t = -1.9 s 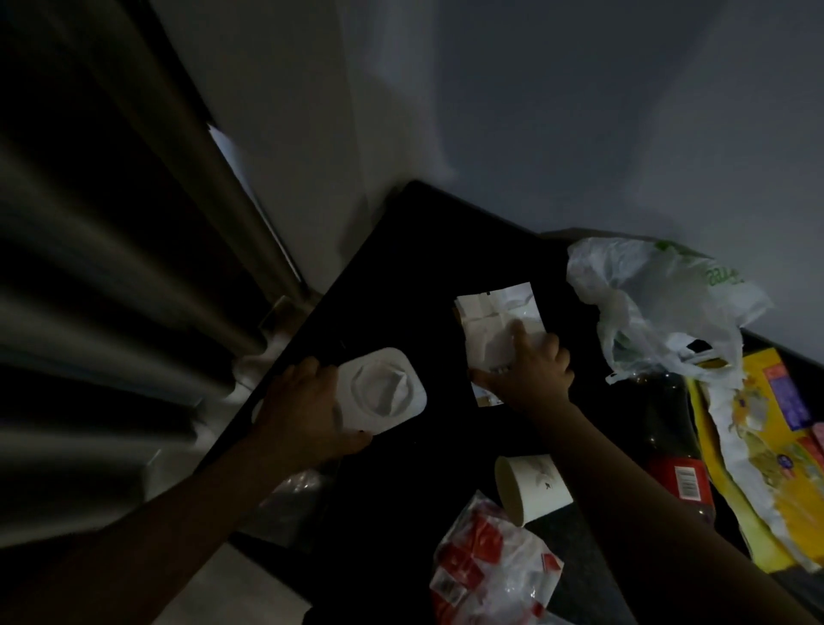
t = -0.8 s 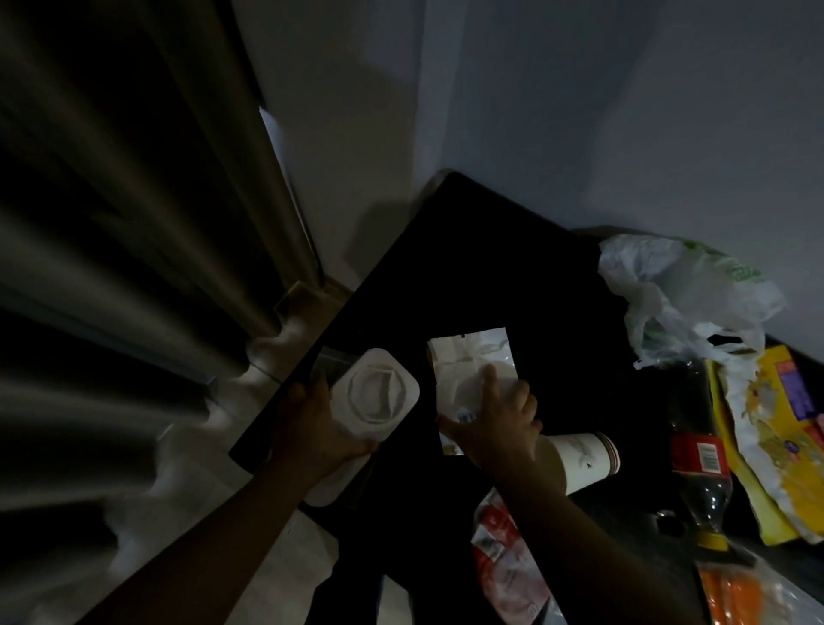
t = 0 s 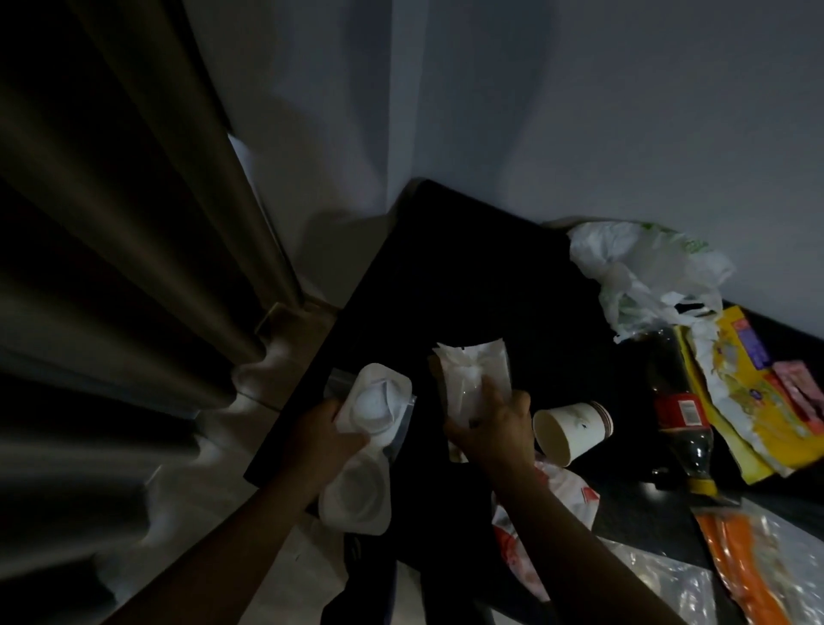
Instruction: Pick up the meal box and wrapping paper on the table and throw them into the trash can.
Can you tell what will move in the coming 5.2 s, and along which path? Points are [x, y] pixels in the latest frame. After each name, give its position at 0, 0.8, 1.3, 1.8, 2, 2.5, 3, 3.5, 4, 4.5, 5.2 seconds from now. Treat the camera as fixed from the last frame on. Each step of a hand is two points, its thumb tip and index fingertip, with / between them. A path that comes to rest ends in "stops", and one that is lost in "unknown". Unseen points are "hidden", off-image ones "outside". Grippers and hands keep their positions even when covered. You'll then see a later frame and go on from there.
white plastic meal box with clear wrapper: [367, 448] [498, 432] outside outside outside hidden hidden hidden hidden hidden hidden
white wrapping paper: [474, 389] [663, 423] outside outside hidden hidden hidden hidden hidden hidden hidden
left hand: [369, 431]/[355, 409] [499, 408]/[487, 389] outside outside outside unknown
right hand: [440, 422]/[481, 376] [608, 455]/[692, 403] outside outside unknown

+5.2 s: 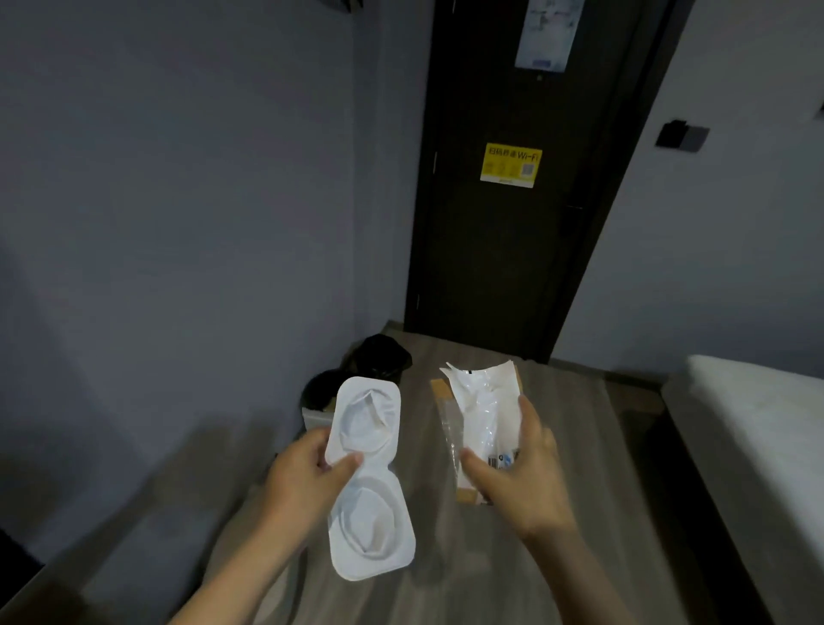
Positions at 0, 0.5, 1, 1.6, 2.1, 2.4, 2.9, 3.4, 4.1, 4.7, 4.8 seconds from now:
white plastic meal box with clear wrapper: [368, 473] [391, 347] [353, 313] [347, 312] [346, 340] [342, 361] [347, 371] [347, 371] hidden hidden hidden
white wrapping paper: [483, 423] [469, 306] [418, 277] [399, 281] [388, 307] [386, 329] [368, 352] [335, 365] [346, 304] hidden hidden
left hand: [359, 455]/[353, 453] [382, 331]/[381, 326] [346, 301]/[344, 298] [343, 301]/[331, 296] [339, 331]/[327, 328] [336, 354]/[329, 352] [332, 373]/[328, 376] [319, 376]/[317, 379] [335, 313]/[329, 313] [299, 267]/[282, 265] [300, 278]/[281, 277]
right hand: [463, 456]/[520, 388] [455, 324]/[490, 289] [407, 290]/[434, 267] [393, 288]/[410, 274] [384, 311]/[395, 304] [381, 334]/[394, 324] [366, 357]/[374, 347] [340, 370]/[347, 363] [357, 303]/[351, 301] [308, 245]/[288, 242] [305, 253]/[282, 251]

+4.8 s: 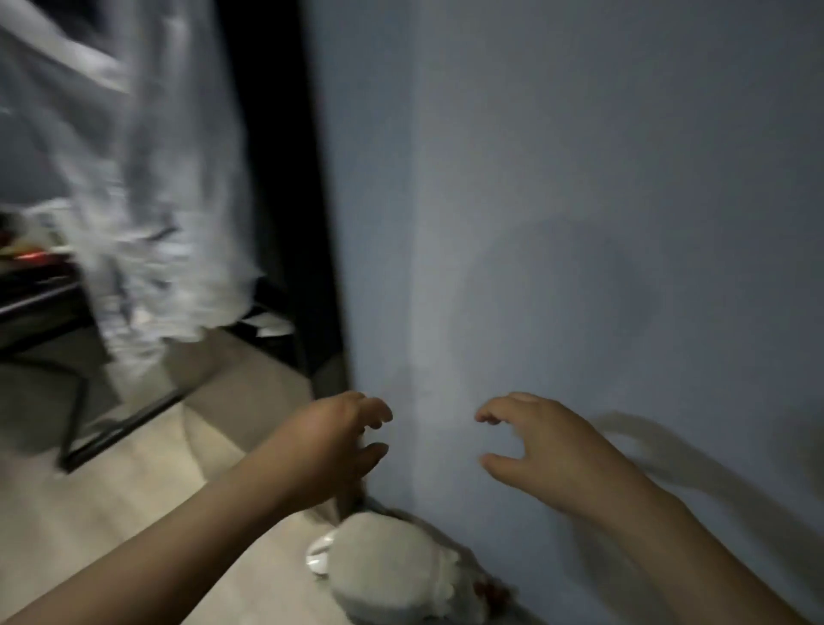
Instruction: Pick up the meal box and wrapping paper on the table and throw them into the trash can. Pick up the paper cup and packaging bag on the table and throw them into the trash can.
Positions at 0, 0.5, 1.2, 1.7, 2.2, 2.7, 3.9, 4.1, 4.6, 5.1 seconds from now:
left hand: [387, 443]/[397, 417] outside outside outside outside outside outside outside outside outside
right hand: [474, 451]/[467, 411] outside outside outside outside outside outside outside outside outside

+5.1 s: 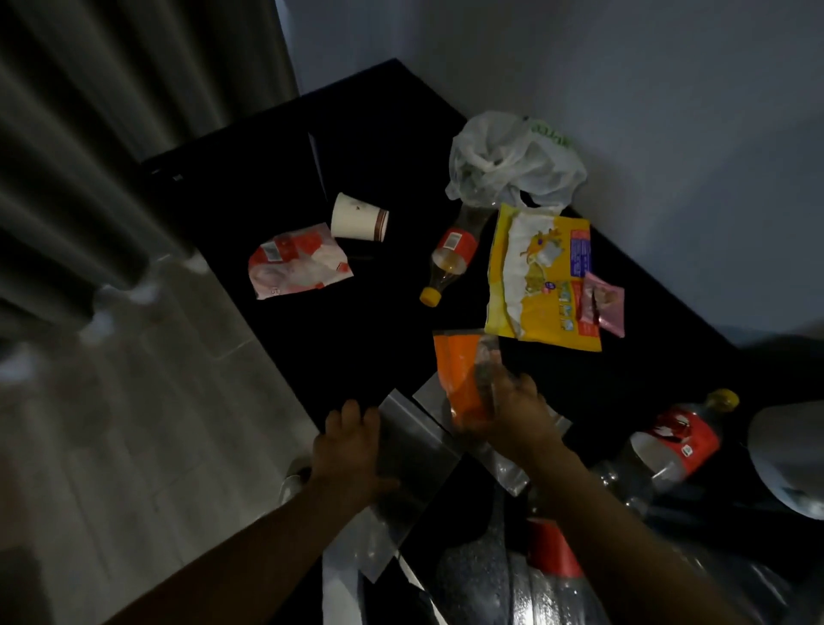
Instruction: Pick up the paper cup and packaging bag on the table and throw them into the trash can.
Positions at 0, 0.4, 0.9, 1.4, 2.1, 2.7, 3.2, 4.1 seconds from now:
white paper cup: [359, 219] [359, 219] [359, 219] [359, 219] [327, 248] [315, 283] [326, 320] [368, 287]
red and white packaging bag: [299, 262] [299, 262] [301, 256] [312, 256] [303, 280] [307, 289] [323, 323] [371, 295]
clear zip bag: [399, 477] [358, 399] [326, 318] [326, 318] [326, 318] [326, 318] [338, 344] [402, 299]
orange packet with clear bag: [469, 379] [455, 365] [440, 360] [439, 355] [438, 355] [443, 357] [448, 363] [561, 321]
left hand: [403, 476]/[372, 401] [346, 412]/[323, 351] [322, 333]/[311, 245] [341, 309]/[365, 216] [332, 268]/[324, 237] [323, 307]/[320, 248] [338, 350]/[339, 282] [384, 319]/[380, 262]
right hand: [457, 420]/[496, 349] [429, 406]/[475, 347] [400, 391]/[455, 349] [398, 385]/[457, 343] [397, 386]/[460, 344] [412, 379]/[470, 352] [419, 382]/[476, 360] [536, 340]/[580, 329]

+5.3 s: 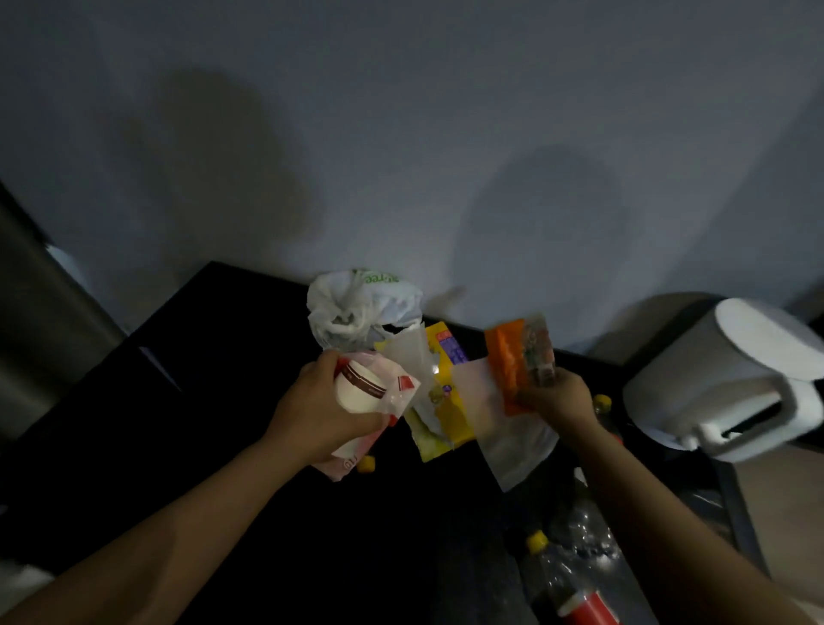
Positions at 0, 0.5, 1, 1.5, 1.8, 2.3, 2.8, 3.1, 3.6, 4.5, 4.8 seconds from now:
white paper cup: [354, 393] [445, 394] outside hidden hidden hidden hidden hidden hidden hidden outside
red and white packaging bag: [368, 410] [463, 422] outside hidden hidden hidden hidden hidden hidden hidden outside
clear zip bag: [407, 374] [529, 362] hidden hidden hidden hidden hidden hidden hidden hidden hidden
orange packet with clear bag: [520, 365] [746, 451] hidden hidden hidden hidden hidden hidden hidden hidden hidden
left hand: [393, 419]/[356, 363] [493, 443]/[460, 340] unknown
right hand: [512, 395]/[525, 379] [700, 509]/[739, 485] unknown

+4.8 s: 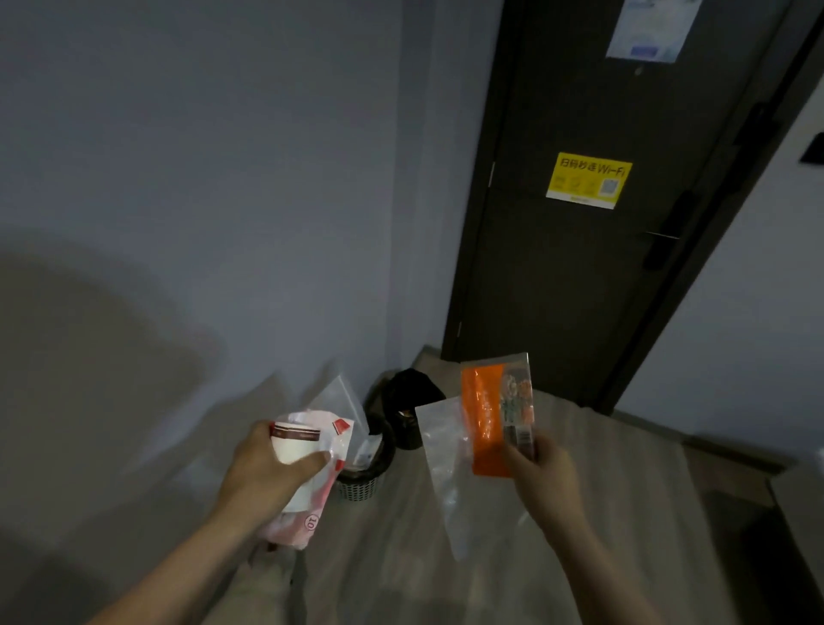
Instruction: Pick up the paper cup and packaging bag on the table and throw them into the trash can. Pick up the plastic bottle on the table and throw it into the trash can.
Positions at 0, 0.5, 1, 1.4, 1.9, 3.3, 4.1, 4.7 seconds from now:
white paper cup: [295, 459] [319, 368] [340, 361] [358, 375] [358, 414] hidden hidden hidden
red and white packaging bag: [313, 477] [326, 384] [343, 374] [363, 383] [358, 419] [344, 389] hidden hidden
clear zip bag: [339, 411] [338, 345] [355, 355] [365, 361] hidden hidden hidden hidden
orange packet with clear bag: [498, 415] [435, 341] [429, 338] [424, 349] [415, 388] [354, 379] hidden hidden
left hand: [327, 450]/[290, 433] [338, 362]/[313, 359] [358, 358]/[330, 358] [375, 370]/[346, 375] [370, 411]/[348, 410] [338, 393]/[329, 392] [224, 339]/[186, 332] unknown
right hand: [497, 443]/[498, 449] [442, 361]/[438, 357] [434, 348]/[433, 354] [431, 357]/[432, 357] [422, 395]/[422, 395] [373, 379]/[371, 377] [240, 296]/[209, 288] unknown

